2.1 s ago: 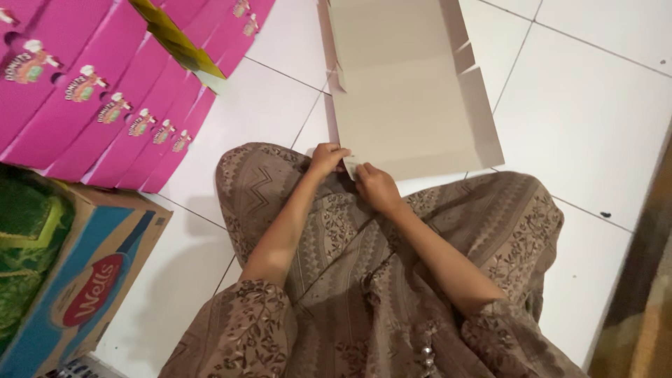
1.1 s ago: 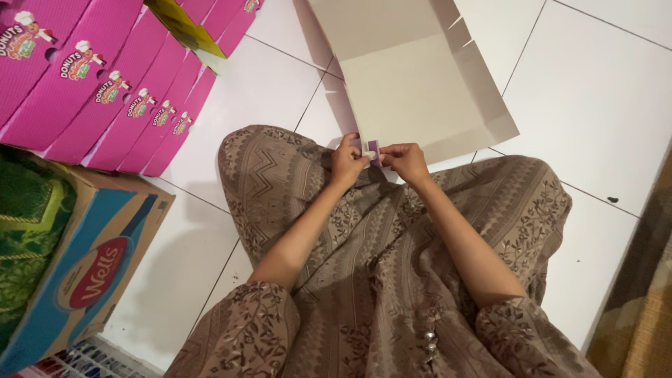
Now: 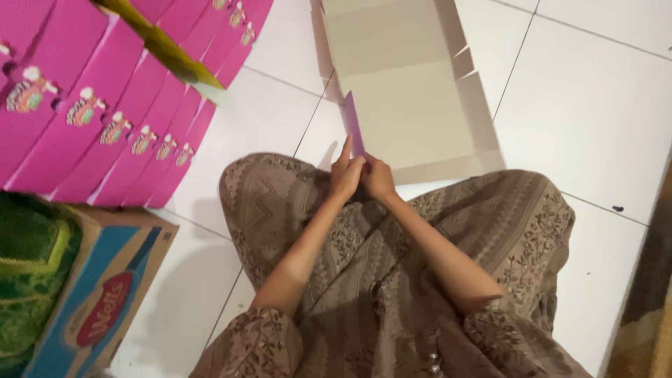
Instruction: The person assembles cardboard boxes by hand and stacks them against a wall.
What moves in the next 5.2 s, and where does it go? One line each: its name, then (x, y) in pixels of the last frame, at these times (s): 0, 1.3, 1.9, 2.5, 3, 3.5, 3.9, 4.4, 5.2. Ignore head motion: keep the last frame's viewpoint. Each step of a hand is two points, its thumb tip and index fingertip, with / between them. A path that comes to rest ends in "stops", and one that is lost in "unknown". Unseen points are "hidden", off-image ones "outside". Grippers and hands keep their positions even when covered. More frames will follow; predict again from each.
pink cardboard donut box: (404, 79) (374, 80) (363, 80) (367, 84) (364, 86) (366, 104) (363, 110) (373, 105) (377, 113)
left hand: (360, 158)/(348, 135) (400, 163)/(396, 165) (387, 140)/(378, 145) (398, 141)/(389, 147) (392, 157)/(393, 157) (404, 176)/(407, 174) (433, 114)/(420, 108) (415, 113)/(419, 101) (427, 141)/(424, 123)
right hand: (359, 168)/(360, 159) (413, 162)/(414, 170) (397, 154)/(399, 162) (400, 155)/(402, 164) (401, 163)/(400, 168) (416, 153)/(425, 161) (421, 143)/(425, 146) (431, 130)/(430, 139) (430, 128)/(429, 134)

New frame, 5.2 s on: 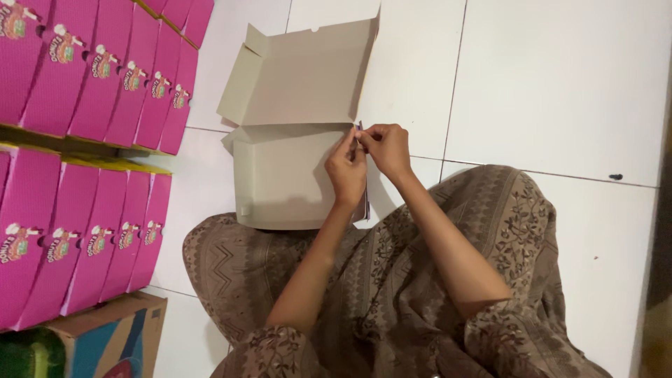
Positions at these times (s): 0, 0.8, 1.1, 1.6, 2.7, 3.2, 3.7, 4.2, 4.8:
pink cardboard donut box: (299, 128) (348, 123) (332, 123) (321, 125) (341, 126) (347, 127) (347, 143) (292, 163) (302, 171)
left hand: (361, 146)/(354, 127) (288, 164)/(284, 155) (280, 172)/(273, 160) (277, 155)/(269, 151) (287, 159)/(278, 149) (284, 159)/(282, 154) (269, 92)/(265, 84) (229, 140)/(215, 118) (224, 156)/(227, 149)
right hand: (360, 133)/(361, 138) (291, 155)/(300, 140) (283, 126)/(279, 121) (282, 152)/(286, 152) (308, 150)/(306, 151) (308, 153)/(307, 157) (294, 167)/(303, 177) (186, 77)/(188, 66) (249, 160)/(253, 148)

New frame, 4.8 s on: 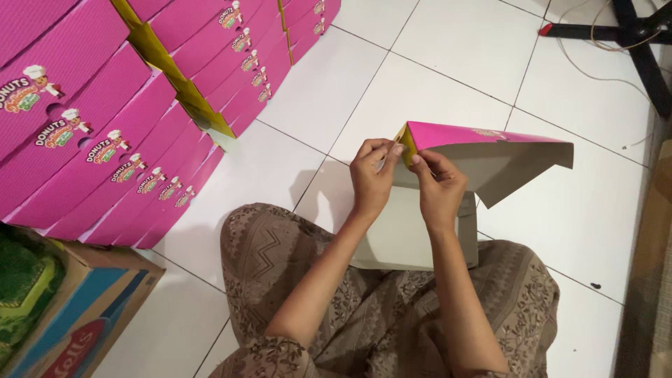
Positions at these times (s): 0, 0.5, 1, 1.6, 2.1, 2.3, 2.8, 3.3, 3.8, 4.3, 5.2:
pink cardboard donut box: (462, 178) (466, 181) (463, 177) (423, 163) (420, 177) (404, 169) (396, 174) (388, 174) (385, 168) (373, 168) (408, 185)
left hand: (399, 148)/(397, 145) (411, 166)/(416, 145) (400, 138)/(379, 103) (443, 158)/(420, 131) (435, 159)/(439, 150) (442, 177)/(438, 169) (458, 187)/(457, 178) (449, 188)/(447, 177) (421, 192)/(427, 177) (416, 180)/(409, 167) (337, 209)/(344, 183)
right hand: (415, 158)/(416, 151) (420, 157)/(422, 150) (432, 179)/(427, 175) (484, 177)/(517, 150) (473, 181)/(476, 171) (464, 183)/(465, 178) (461, 183)/(464, 174) (462, 183)/(462, 178) (448, 197)/(477, 167) (445, 195)/(470, 154) (482, 221)/(484, 191)

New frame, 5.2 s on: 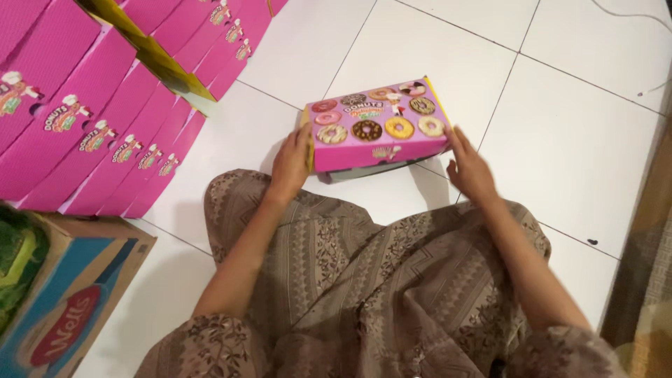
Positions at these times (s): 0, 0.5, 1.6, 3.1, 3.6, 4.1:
pink cardboard donut box: (375, 124) (377, 129) (362, 136) outside outside hidden
left hand: (308, 155)/(311, 128) (329, 158)/(314, 156) (318, 162)/(313, 161) unknown
right hand: (455, 157)/(453, 123) (452, 134)/(444, 150) (430, 158)/(425, 166) outside outside outside

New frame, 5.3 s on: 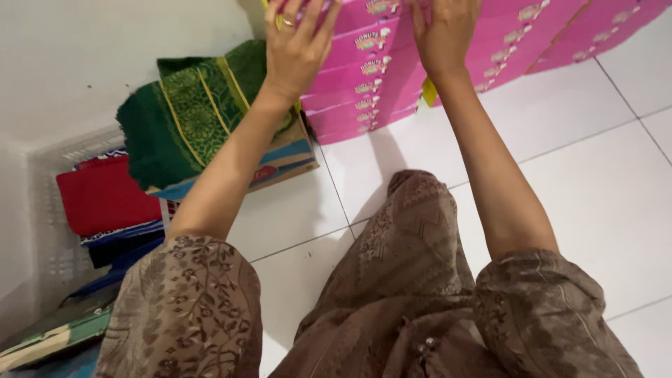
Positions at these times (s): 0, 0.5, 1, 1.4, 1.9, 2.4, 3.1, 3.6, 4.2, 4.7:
left hand: (325, 28)/(335, 0) (353, 68)/(367, 54) (346, 85)/(353, 68) (353, 99)/(365, 81) (364, 146)/(375, 129) (375, 164)/(377, 138) (433, 210)/(414, 154) (427, 205)/(409, 151) (537, 55)/(525, 57) (500, 31)/(498, 52)
right hand: (411, 9)/outside (400, 63)/(414, 32) (416, 91)/(418, 98) (392, 90)/(389, 101) (389, 92)/(388, 104) (395, 124)/(394, 130) (510, 81)/(497, 91) (546, 55)/(528, 63) (507, 54)/(498, 63) (566, 30)/(555, 35)

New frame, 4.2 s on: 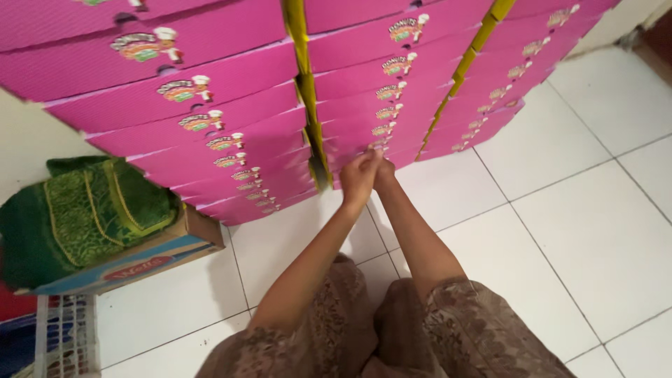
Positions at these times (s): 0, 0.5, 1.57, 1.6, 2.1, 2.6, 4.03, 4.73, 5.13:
left hand: (378, 156)/(375, 154) (349, 132)/(361, 145) (344, 46)/(354, 21) (344, 46)/(355, 20) (348, 58)/(360, 27) outside unknown
right hand: (371, 146)/(367, 153) (394, 137)/(392, 139) (375, 82)/(379, 100) (374, 83)/(382, 102) outside (442, 108)/(475, 82) (544, 12)/outside (544, 22)/outside (485, 122)/(477, 124)

